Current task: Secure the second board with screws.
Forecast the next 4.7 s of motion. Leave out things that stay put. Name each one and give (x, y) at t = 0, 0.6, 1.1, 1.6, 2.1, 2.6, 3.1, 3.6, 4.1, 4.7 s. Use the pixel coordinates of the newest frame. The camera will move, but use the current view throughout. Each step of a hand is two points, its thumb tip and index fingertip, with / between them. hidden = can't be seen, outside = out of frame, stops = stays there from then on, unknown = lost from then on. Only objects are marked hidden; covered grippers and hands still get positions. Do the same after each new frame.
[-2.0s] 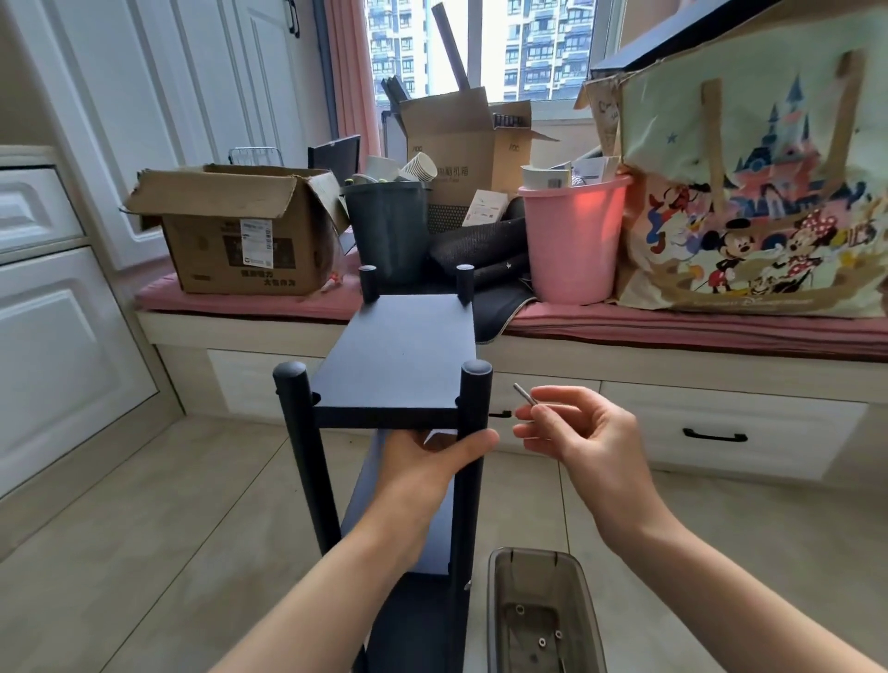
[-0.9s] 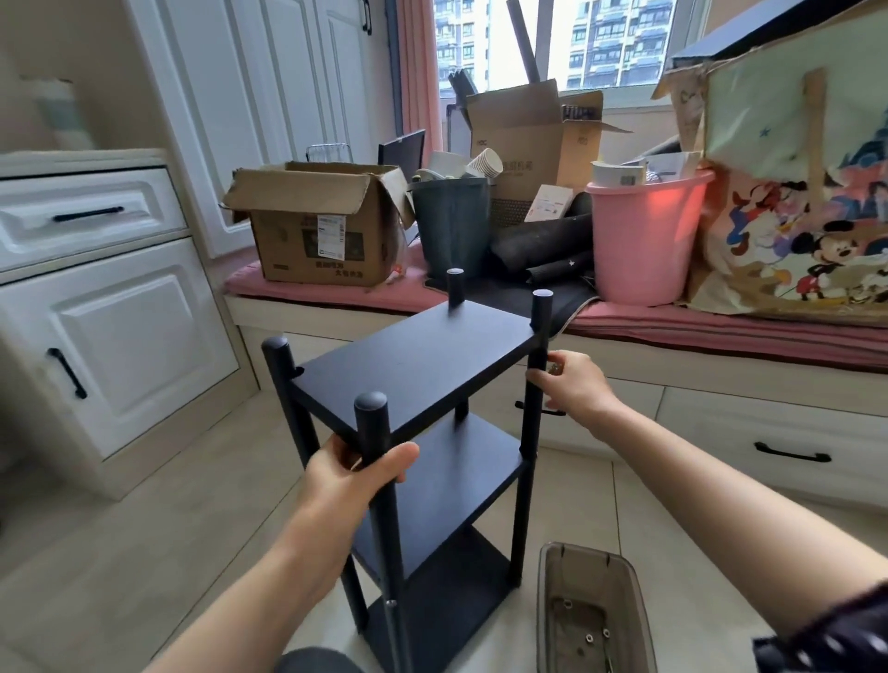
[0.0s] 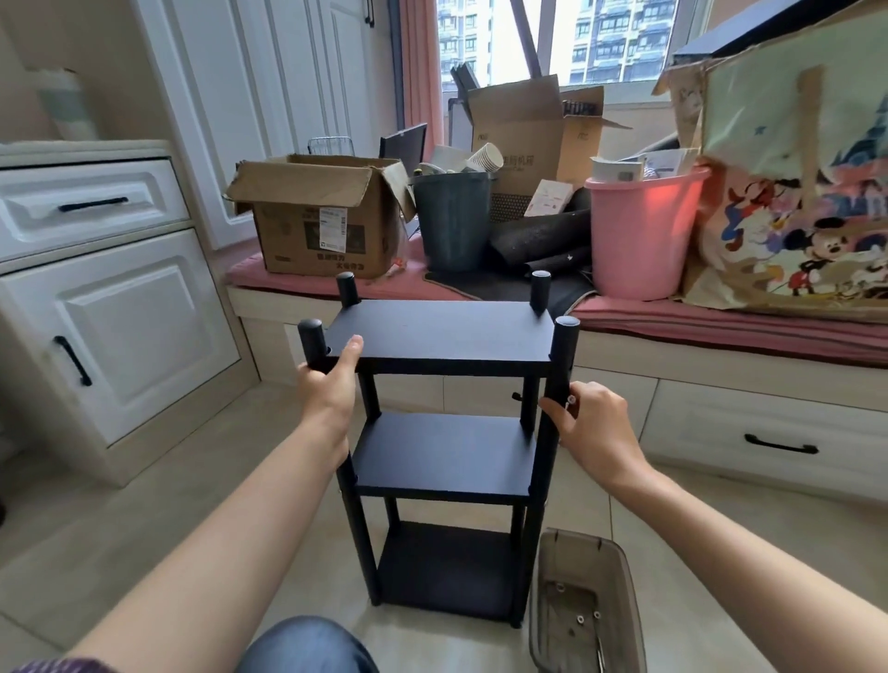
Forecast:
silver screw: (570, 401) (574, 420) (566, 428) (567, 416) (569, 401) stops
left hand: (353, 335)/(337, 354) (435, 369)/(399, 305) (513, 391)/(524, 354) (512, 402)/(528, 355) (524, 370)/(535, 386) (520, 368)/(532, 376) (520, 370)/(535, 377) (520, 371)/(537, 378) stops
right hand: (546, 398)/(553, 407) (542, 415)/(554, 425) (539, 425)/(546, 430) (596, 408)/(579, 378) (600, 412)/(577, 405) (583, 410)/(576, 401) (567, 400)/(569, 400) (568, 402)/(573, 400) (562, 396)/(582, 400) (571, 401)/(577, 400)

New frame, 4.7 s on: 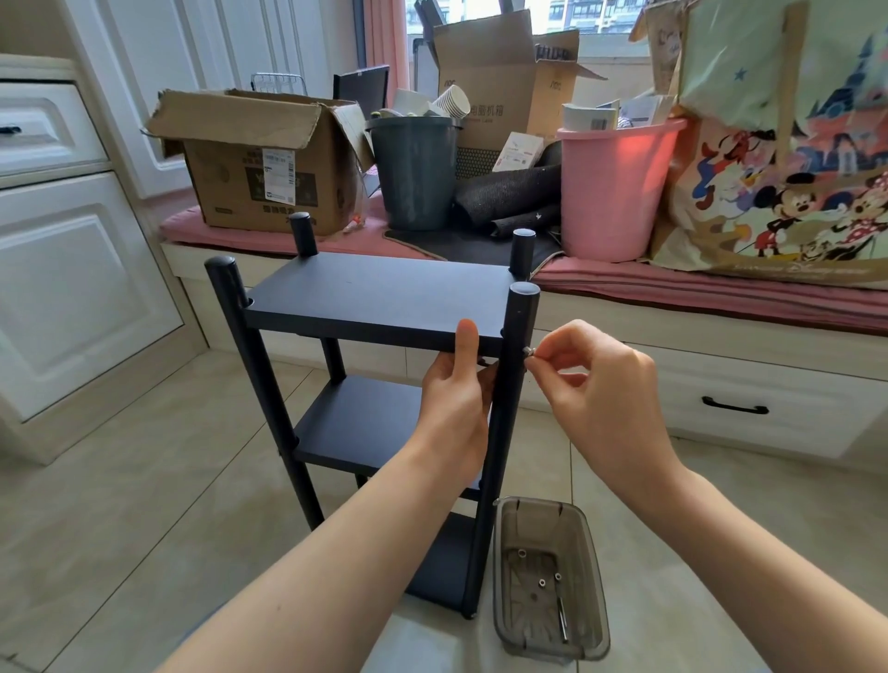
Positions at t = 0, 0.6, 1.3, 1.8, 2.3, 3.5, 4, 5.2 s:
black three-tier shelf rack: (382, 425) (381, 424) (382, 425) (382, 424) (384, 421) (393, 433) (432, 425) (485, 410)
translucent gray plastic container: (549, 577) (549, 577) (549, 577) (549, 577) (549, 577) (549, 577) (549, 577) (568, 588)
left hand: (476, 324)/(499, 340) (478, 325)/(501, 336) (478, 324)/(499, 333) (476, 321)/(496, 327) (479, 320)/(499, 328) (542, 354)/(493, 292) (549, 335)/(518, 316) (553, 327)/(526, 318)
right hand: (530, 358)/(536, 357) (528, 357)/(532, 351) (528, 352)/(533, 347) (527, 351)/(531, 349) (525, 350)/(528, 342) (558, 376)/(552, 369) (579, 501)/(575, 499) (568, 550)/(562, 566)

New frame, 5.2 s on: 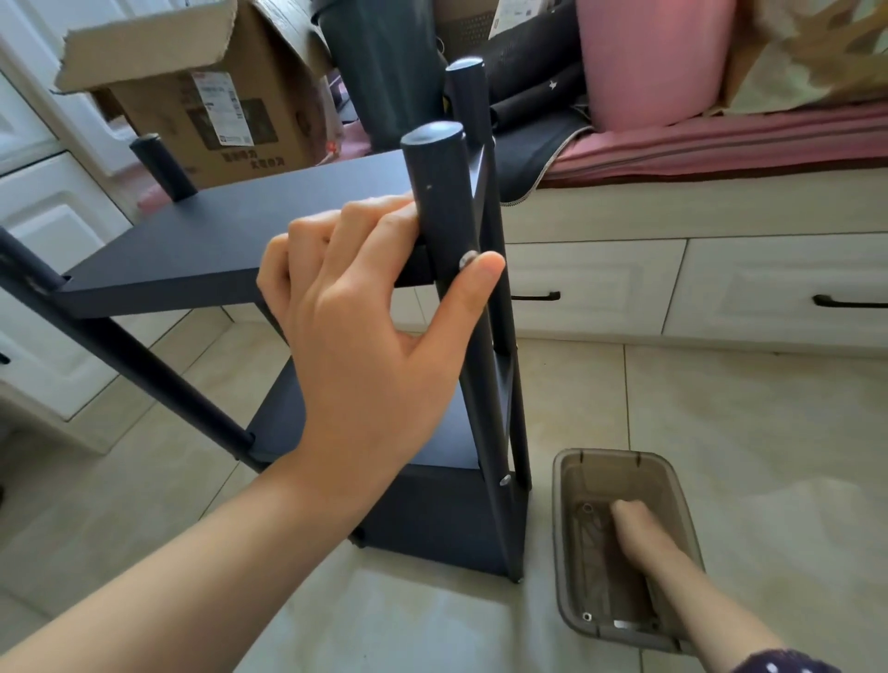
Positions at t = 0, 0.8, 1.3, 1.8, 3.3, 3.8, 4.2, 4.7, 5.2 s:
black three-tier shelf rack: (382, 402) (311, 431) (198, 453) (20, 490) (281, 468) (258, 486) (278, 528) (278, 540) (292, 534)
silver screw: (469, 260) (510, 256) hidden hidden hidden (103, 631) outside outside outside
small metal nut: hidden (583, 436) (503, 408) hidden hidden hidden hidden hidden hidden
translucent gray plastic container: (627, 550) (655, 517) (655, 517) (655, 517) (655, 517) (655, 517) hidden hidden hidden
left hand: (482, 233)/(450, 226) (541, 238)/(496, 203) (193, 118)/(177, 125) outside (119, 561)/(120, 519) (98, 639)/(144, 524) outside/(127, 635) outside/(134, 639) outside/(132, 648)
right hand: (621, 513)/(615, 531) (589, 437)/(581, 430) (508, 407)/(487, 393) (318, 380)/(317, 377) (210, 488)/(205, 489) (187, 560)/(181, 554) (201, 630)/(202, 627) outside outside

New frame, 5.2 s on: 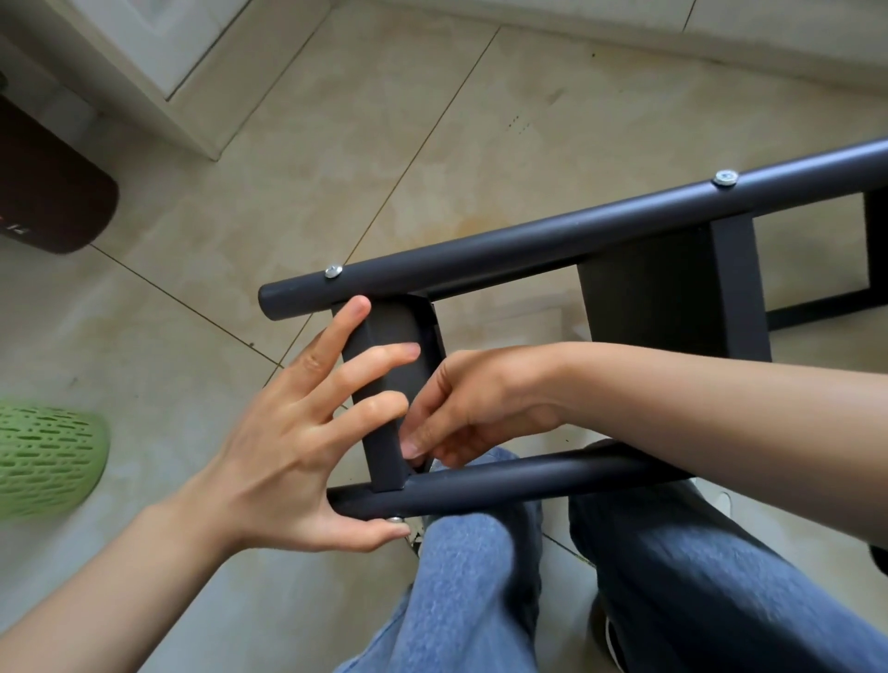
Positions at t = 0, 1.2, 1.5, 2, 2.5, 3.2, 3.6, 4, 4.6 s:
black three-tier shelf rack: (666, 312) (665, 310) (666, 308) (669, 306) (668, 307) (669, 302) (671, 300) (673, 295) (670, 287)
silver screw: (395, 520) (391, 507) (389, 506) (391, 501) (392, 499) (393, 492) (392, 489) (397, 484) (394, 478)
left hand: (424, 511)/(407, 404) (415, 500)/(406, 394) (415, 498)/(404, 393) (418, 493)/(407, 389) (418, 494)/(410, 388) (419, 488)/(411, 383) (419, 481)/(411, 380) (423, 478)/(414, 378) (418, 472)/(410, 372)
right hand: (403, 456)/(403, 458) (391, 447)/(404, 459) (394, 445)/(398, 451) (393, 441)/(413, 449) (395, 441)/(404, 447) (396, 434)/(407, 443) (400, 435)/(408, 442) (403, 431)/(411, 438) (404, 426)/(409, 425)

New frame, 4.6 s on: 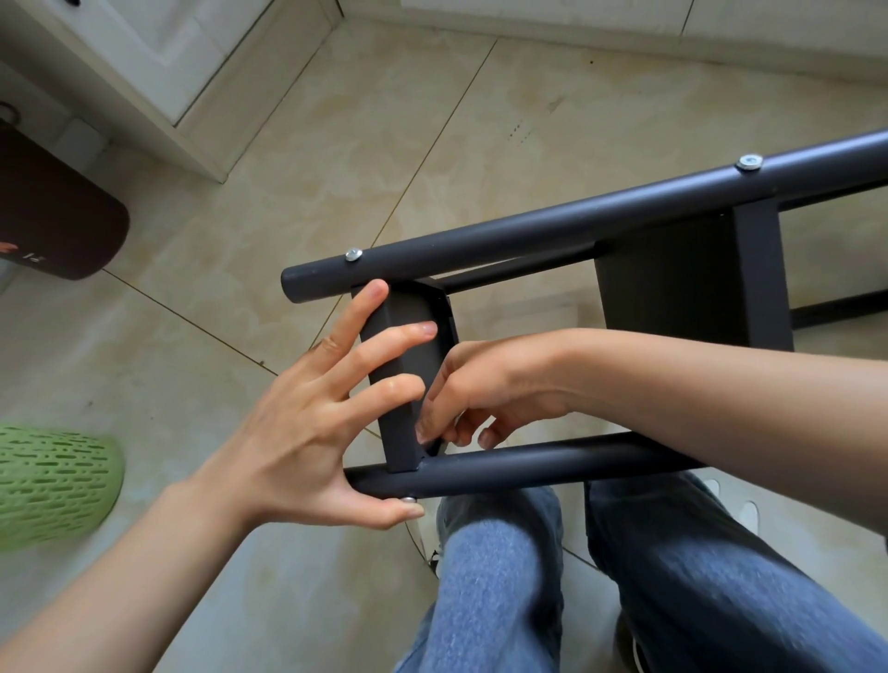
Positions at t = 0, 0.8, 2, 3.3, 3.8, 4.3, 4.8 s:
black three-tier shelf rack: (685, 296) (718, 314) (706, 246) hidden hidden hidden hidden
silver screw: (409, 500) (398, 482) (391, 401) hidden hidden hidden hidden
left hand: (434, 492)/(422, 390) (413, 486)/(408, 346) (363, 373)/(387, 348) unknown
right hand: (417, 444)/(422, 444) (520, 471)/(531, 442) (529, 377)/(506, 341) unknown

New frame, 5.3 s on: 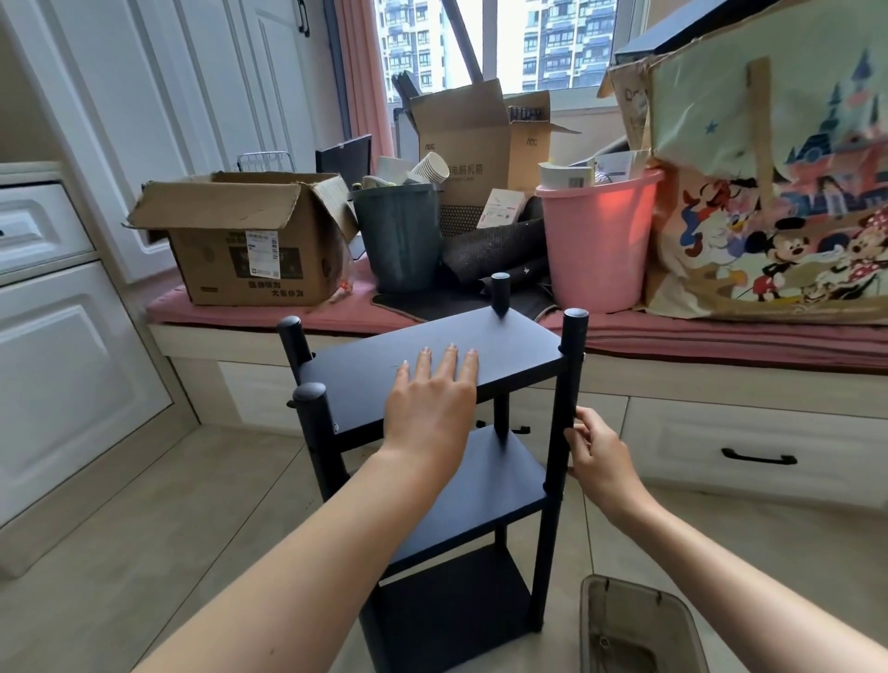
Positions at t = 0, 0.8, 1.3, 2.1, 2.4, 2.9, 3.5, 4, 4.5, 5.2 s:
black three-tier shelf rack: (451, 493) (398, 514) (395, 523) (413, 517) (426, 518) (429, 538) (448, 502) (480, 503) (497, 509) (510, 517)
silver screw: hidden (516, 431) (511, 433) (559, 382) hidden hidden hidden hidden hidden hidden
translucent gray plastic container: (641, 634) (641, 634) (641, 634) (641, 634) (641, 634) (641, 634) (641, 634) (641, 634) outside outside
left hand: (434, 405)/(466, 331) (343, 412)/(382, 354) (292, 422)/(300, 359) (277, 464)/(285, 386) (338, 492)/(329, 394) (443, 522)/(425, 399) (546, 468)/(499, 385) (566, 443)/(516, 404) (564, 450)/(514, 410) (562, 451)/(519, 418)
right hand: (570, 426)/(555, 415) (498, 509)/(505, 489) (499, 506)/(505, 494) (545, 456)/(545, 460) (532, 462)/(552, 416) (464, 421)/(458, 411) (507, 389)/(490, 389) (600, 476)/(581, 472) (616, 643)/(615, 657) outside

